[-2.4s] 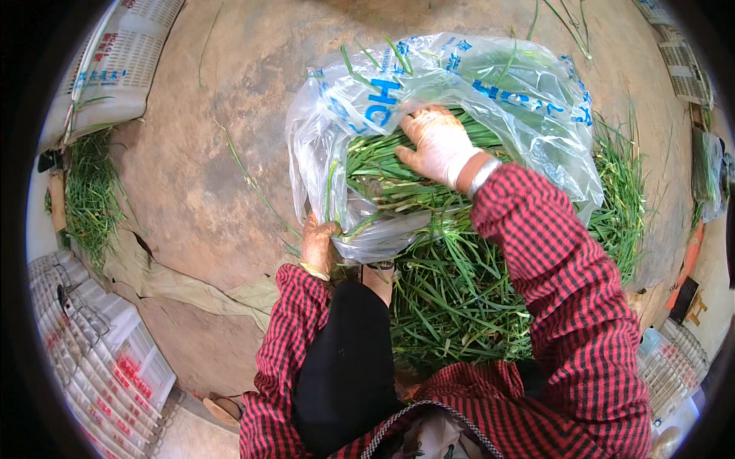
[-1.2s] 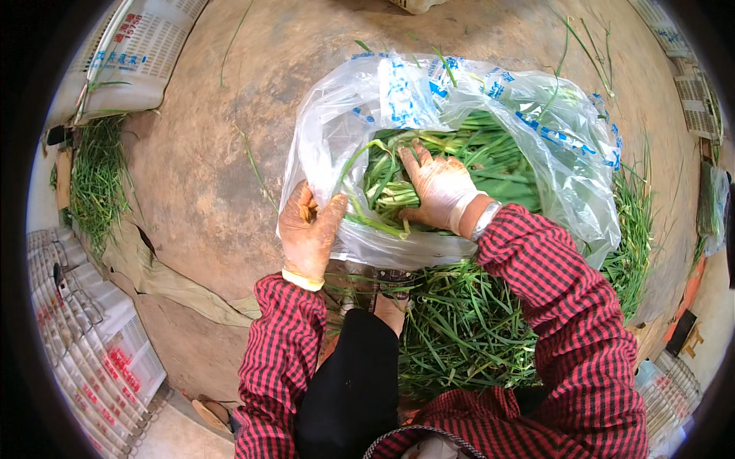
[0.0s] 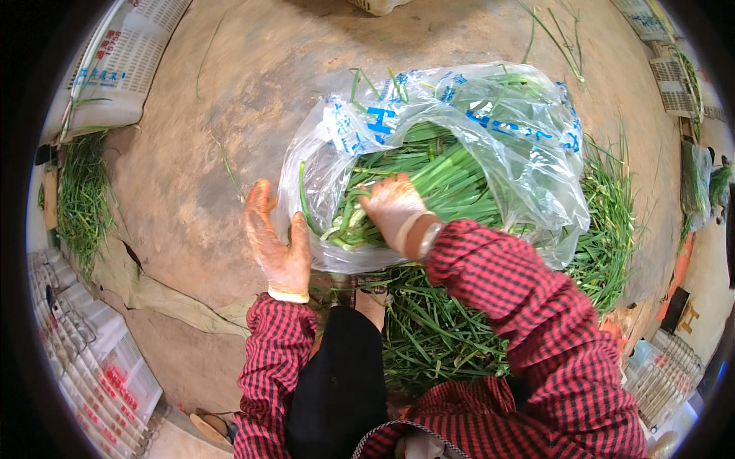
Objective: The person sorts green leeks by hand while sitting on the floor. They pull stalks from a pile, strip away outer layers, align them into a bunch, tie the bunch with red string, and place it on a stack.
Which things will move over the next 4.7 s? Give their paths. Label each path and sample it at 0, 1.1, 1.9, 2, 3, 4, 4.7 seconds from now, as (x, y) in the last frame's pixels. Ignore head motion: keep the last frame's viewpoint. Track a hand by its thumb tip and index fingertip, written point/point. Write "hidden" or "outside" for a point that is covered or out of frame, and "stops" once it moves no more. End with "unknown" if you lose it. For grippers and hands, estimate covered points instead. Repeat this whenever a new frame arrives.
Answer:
bunch of green leeks: (436, 189) (444, 198) (620, 338) (623, 347) (532, 420) (576, 394) (502, 434)
left hand: (303, 215)/(268, 184) (340, 177)/(371, 166) (409, 225)/(409, 188) (416, 226)/(410, 190) (542, 417)/(548, 414) (548, 437)/(550, 428) (524, 425)/(526, 420)
right hand: (387, 217)/(371, 194) (410, 235)/(407, 172) (690, 392)/(712, 346) (684, 398)/(706, 355) outside/(544, 431) (580, 437)/(594, 421) outside/(510, 451)

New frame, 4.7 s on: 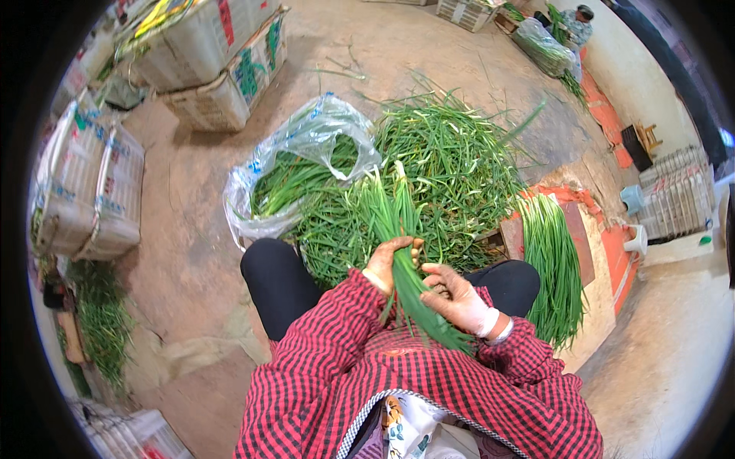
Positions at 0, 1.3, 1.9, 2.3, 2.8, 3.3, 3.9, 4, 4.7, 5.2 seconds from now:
bunch of green leeks: (407, 262) (316, 273) (316, 253) (317, 250) (328, 260) (329, 268) (314, 260) (313, 254) (337, 259) (357, 273)
withered yellow leek leaf: hidden hidden (361, 292) (500, 239) hidden hidden hidden hidden hidden hidden
left hand: (411, 239)/(421, 241) (307, 333)/(327, 326) (328, 319)/(326, 294) (327, 312)/(322, 286) (330, 334)/(330, 299) (324, 341)/(321, 304) (306, 335)/(304, 302) (314, 332)/(308, 300) (335, 337)/(335, 301) (338, 347)/(341, 313)
right hand: (424, 293)/(425, 268) (479, 212)/(480, 209) (386, 330)/(382, 326) (488, 264)/(472, 252) (403, 251)/(393, 227) (441, 233)/(443, 227) (408, 227)/(415, 201) (371, 240)/(380, 217) (408, 201)/(403, 189) (471, 163)/(454, 169)

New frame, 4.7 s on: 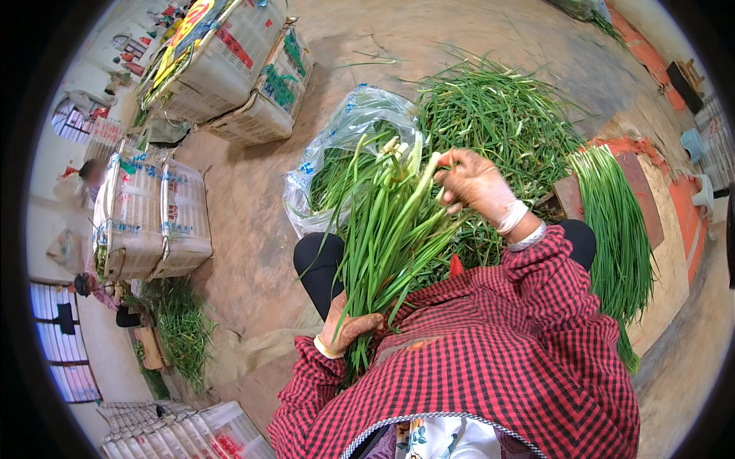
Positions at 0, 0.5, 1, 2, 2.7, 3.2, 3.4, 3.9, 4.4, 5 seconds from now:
bunch of green leeks: (379, 243) (401, 254) (401, 256) (416, 265) (370, 246) (365, 236) (368, 239) (357, 243) (356, 241) (354, 253)
left hand: (381, 318)/(381, 284) (384, 328)/(388, 295) (392, 331)/(397, 296) (395, 333)/(401, 302) (354, 317)/(347, 281) (346, 300)/(338, 263) (347, 299)/(343, 261) (331, 297)/(329, 261) (321, 294)/(319, 265) (313, 299)/(317, 270)
right hand: (435, 176)/(432, 165) (499, 124)/(482, 134) (433, 220)/(437, 188) (445, 196)/(445, 200) (569, 128)/(554, 128) (407, 203)/(403, 177) (415, 218)/(410, 199) (470, 190)/(465, 182) (430, 190)/(417, 183) (450, 201)/(450, 170)

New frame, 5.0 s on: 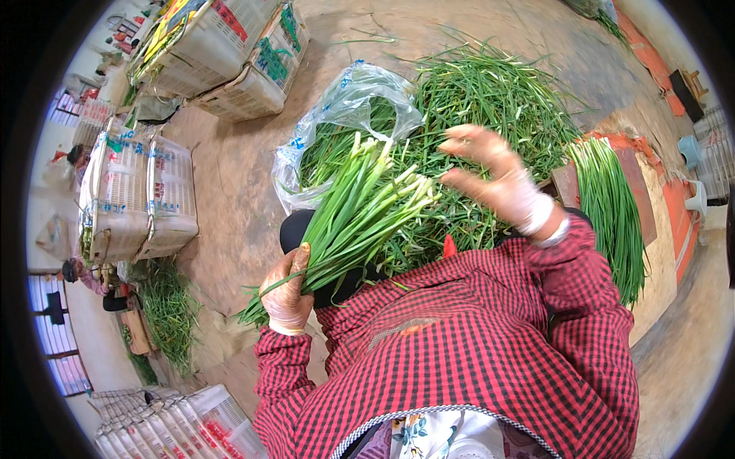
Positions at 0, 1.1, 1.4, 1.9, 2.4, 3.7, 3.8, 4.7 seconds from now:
bunch of green leeks: (347, 229) (355, 241) (358, 245) (370, 258) (385, 274) (406, 261) (383, 225) (370, 205)
left hand: (302, 278)/(308, 246) (304, 287)/(317, 256) (308, 284)/(320, 258) (317, 288)/(334, 266) (334, 291)/(347, 276) (352, 294)/(351, 266) (352, 295)/(344, 256) (383, 274)/(370, 244)
right hand: (453, 177)/(454, 146) (474, 197)/(474, 172) (471, 201)/(468, 196) (440, 194)/(434, 165) (535, 125)/(537, 124) (547, 122)/(536, 128) (528, 157)/(529, 148) (407, 199)/(414, 183)

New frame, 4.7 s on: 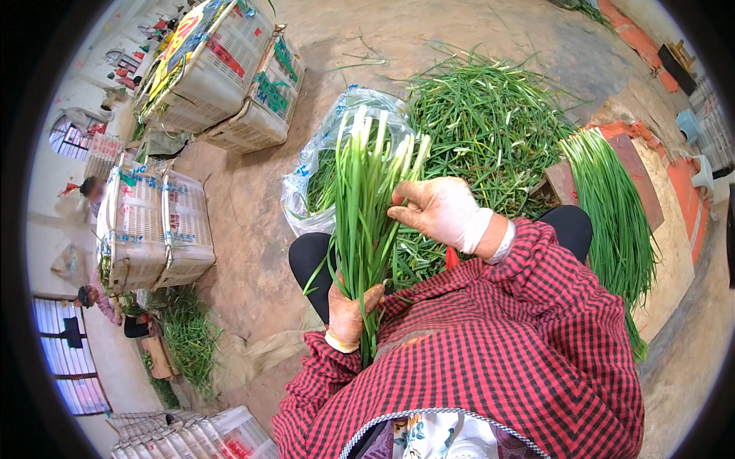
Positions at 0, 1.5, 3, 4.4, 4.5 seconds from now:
bunch of green leeks: (364, 224) (367, 219) (490, 166) (405, 231) (406, 232)
left hand: (381, 287)/(368, 260) (362, 289)/(374, 256) (420, 251)/(426, 227) (365, 170)/(364, 149) (367, 173)/(365, 150)
right hand: (395, 215)/(401, 200) (439, 151)/(431, 148) (485, 165)/(460, 132) (417, 226)/(408, 207) (417, 225)/(407, 209)

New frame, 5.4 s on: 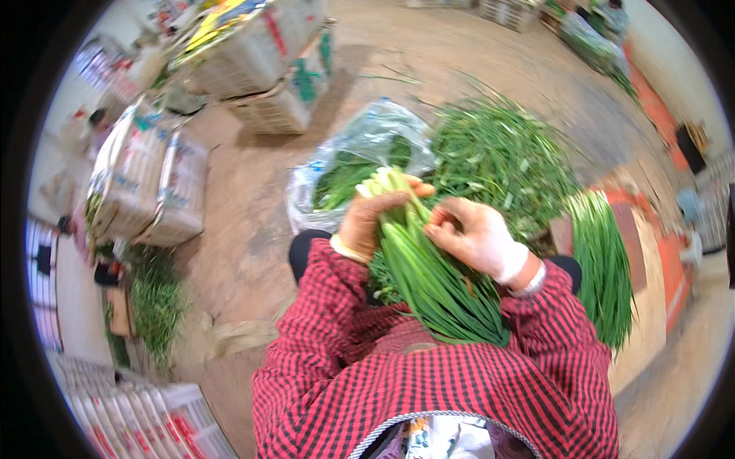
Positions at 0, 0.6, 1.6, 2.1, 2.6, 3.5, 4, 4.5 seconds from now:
bunch of green leeks: (423, 262) (427, 263) (427, 251) (372, 217) (378, 227) (375, 229) (390, 222) (356, 191)
left hand: (405, 191)/(415, 180) (424, 201)/(433, 183) (379, 175)/(384, 166) (274, 170)/(279, 161) (307, 189)/(306, 172) (333, 203)/(327, 185) (358, 194)/(350, 177) (263, 181)/(264, 172)
right hand: (431, 231)/(440, 227) (444, 222)/(453, 230) (471, 199)/(467, 166) (473, 172)/(472, 159) (389, 195)/(394, 195) (379, 200)/(379, 201) (391, 187)/(394, 190) (392, 254)/(391, 224)

